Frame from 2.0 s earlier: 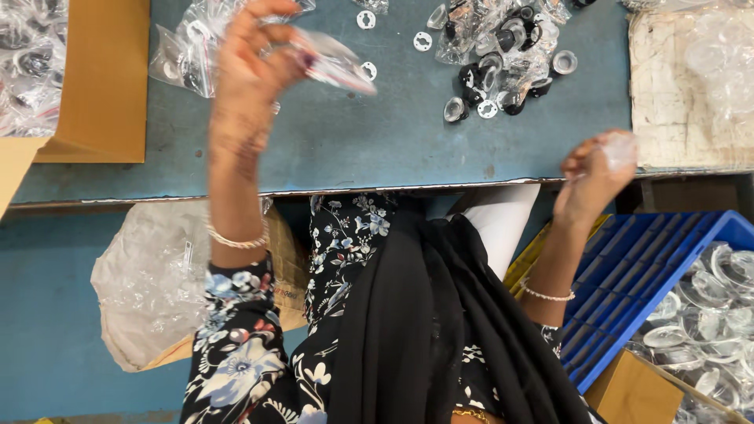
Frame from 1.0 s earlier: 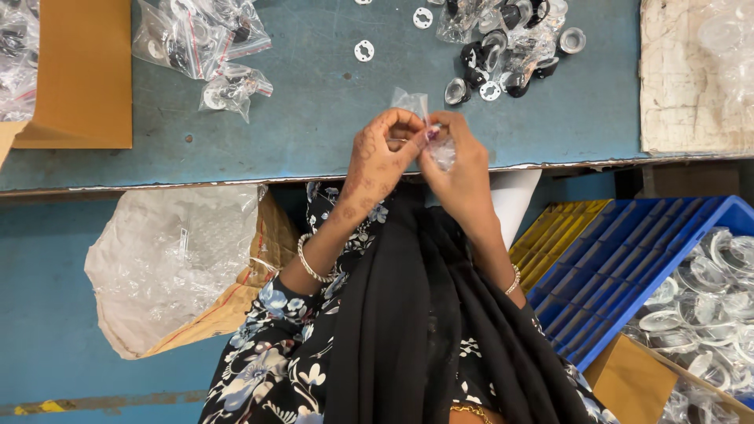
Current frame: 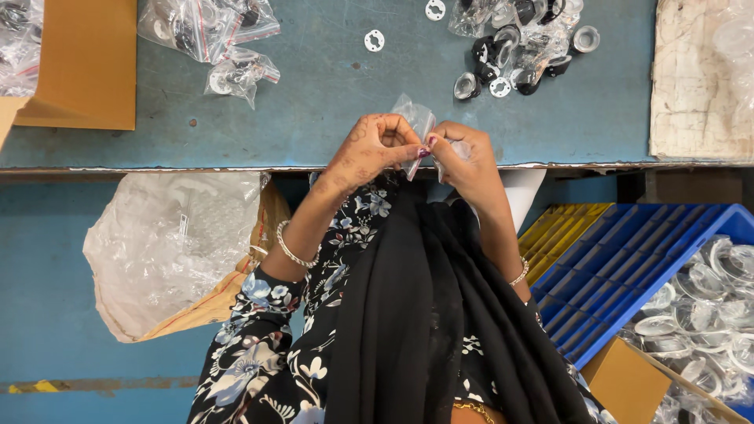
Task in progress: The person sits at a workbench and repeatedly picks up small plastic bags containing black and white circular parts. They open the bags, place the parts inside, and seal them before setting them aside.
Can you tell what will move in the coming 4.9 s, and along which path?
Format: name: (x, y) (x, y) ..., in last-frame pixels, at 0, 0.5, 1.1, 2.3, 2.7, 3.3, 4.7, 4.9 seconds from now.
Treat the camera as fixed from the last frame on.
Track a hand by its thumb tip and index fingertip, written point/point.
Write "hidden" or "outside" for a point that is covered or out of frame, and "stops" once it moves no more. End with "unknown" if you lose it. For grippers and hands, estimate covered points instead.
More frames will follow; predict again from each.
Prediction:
clear zip bag of round parts: (413, 130) (408, 128) (465, 73) outside outside outside hidden hidden
clear zip bag of round parts: (240, 75) (240, 75) (240, 75) (240, 75) (240, 75) (240, 75) (341, 68) (423, 68)
bunch of crumpled empty clear bags: (454, 154) (449, 149) (471, 150) outside outside (561, 19) (597, 129) (527, 150)
left hand: (422, 148)/(415, 147) (396, 116)/(387, 109) (432, 70)/(437, 72) (452, 40)/(458, 18) (454, 25)/(459, 10) (469, 14)/outside (329, 85)/(331, 79) (413, 98)/(412, 82)
right hand: (433, 136)/(427, 151) (429, 136)/(436, 143) (492, 108)/(463, 120) outside outside outside (585, 104)/(605, 104) (517, 128)/(521, 115)

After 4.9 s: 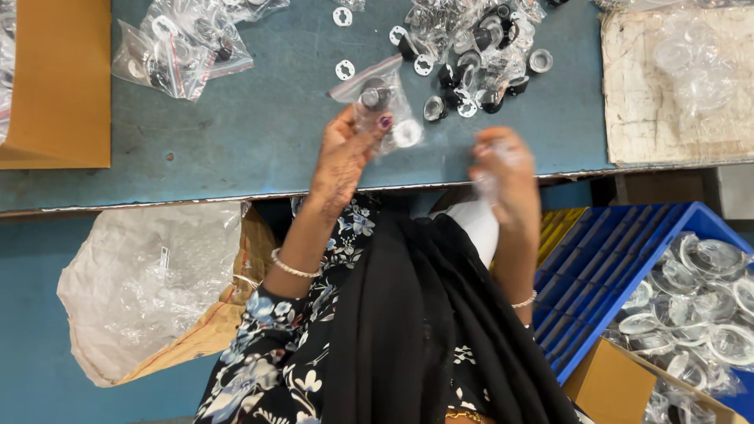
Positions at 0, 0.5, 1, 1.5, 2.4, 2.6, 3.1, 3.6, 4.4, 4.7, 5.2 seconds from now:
clear zip bag of round parts: (379, 104) (421, 134) (394, 139) (412, 145) (412, 123) (442, 97) (472, 17) outside (574, 101) hidden hidden
clear zip bag of round parts: (140, 60) (140, 60) (140, 60) (140, 60) (140, 60) (140, 60) (140, 60) (140, 60) (140, 60) (120, 57) (87, 64)
bunch of crumpled empty clear bags: (495, 167) (468, 167) (447, 174) (432, 187) (443, 181) (452, 172) (521, 50) outside (600, 94) (567, 115) (534, 130)
left hand: (382, 124)/(380, 109) (394, 129)/(392, 113) (386, 150)/(390, 150) (401, 163)/(391, 163) (389, 116)/(392, 114) (403, 86)/(422, 83) (438, 45)/(445, 34) (433, 40)/(436, 28) (283, 53)/(259, 21) (190, 76)/(153, 52) (91, 54)/(85, 58)
right hand: (484, 147)/(486, 135) (450, 137)/(454, 140) (424, 149)/(434, 145) (413, 151)/(410, 164) (444, 134)/(428, 142) (465, 122)/(450, 136) outside/(509, 22) outside (594, 92)/(608, 77) (575, 109)/(578, 101) (515, 119)/(531, 122)

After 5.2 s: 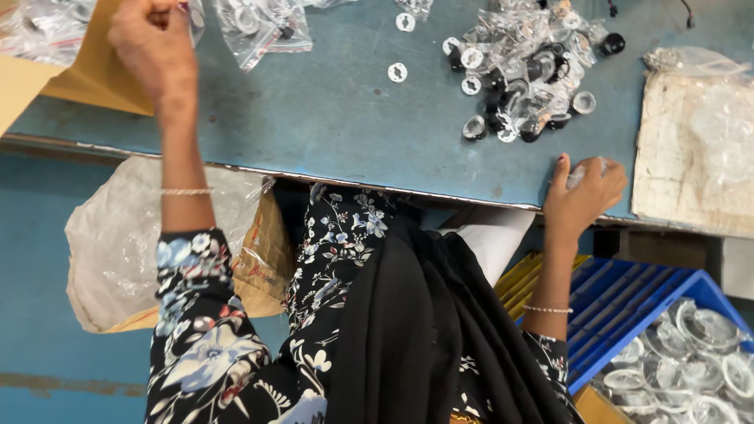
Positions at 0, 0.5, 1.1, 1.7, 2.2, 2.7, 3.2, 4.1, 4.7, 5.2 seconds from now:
clear zip bag of round parts: (188, 19) (439, 133) (484, 167) (479, 165) (480, 163) (490, 174) (491, 181) (511, 116) (570, 37) (569, 27)
bunch of crumpled empty clear bags: (580, 177) (562, 188) (492, 205) (485, 209) (475, 212) (480, 213) (493, 223) (515, 188) hidden hidden
left hand: (182, 7)/(177, 10) (419, 137)/(426, 136) (466, 177)/(466, 180) (462, 183)/(461, 177) (458, 191)/(451, 190) (455, 160)/(448, 155) (477, 194)/(465, 193) (476, 100)/(471, 96) (510, 53)/(517, 39) (482, 48)/(488, 39)
right hand: (563, 162)/(578, 168) (554, 157)/(552, 169) (484, 172)/(474, 192) (480, 175)/(472, 192) (473, 177)/(464, 194) (485, 183)/(476, 196) (484, 191)/(470, 200) (531, 148)/(512, 154) (614, 19)/(627, 19) outside

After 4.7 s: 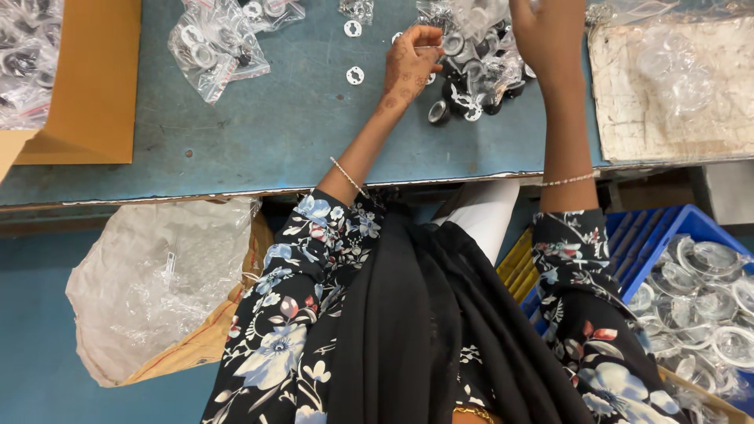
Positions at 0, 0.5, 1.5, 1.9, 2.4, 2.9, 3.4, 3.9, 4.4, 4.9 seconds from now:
clear zip bag of round parts: (203, 60) (203, 60) (203, 60) (229, 70) (435, 170) (417, 177) (410, 181) (410, 214) (411, 184) (473, 111)
bunch of crumpled empty clear bags: hidden hidden (528, 153) (563, 168) (428, 195) (421, 197) (423, 207) (426, 225) (440, 221) (490, 170)
left hand: (435, 46)/(438, 31) (404, 48)/(408, 38) (192, 107)/(180, 88) (191, 97)/(188, 89) (393, 181)/(399, 163) (394, 178)/(396, 177) (403, 192)/(397, 192) (393, 199)/(389, 212) (398, 163)/(382, 163) (434, 87)/(421, 98)
right hand: outside outside (523, 147)/(535, 141) (568, 153)/(568, 153) (409, 174)/(403, 183) (411, 175)/(409, 177) (411, 184)/(408, 195) (414, 200)/(416, 212) (426, 203)/(425, 210) (501, 132)/(488, 131)

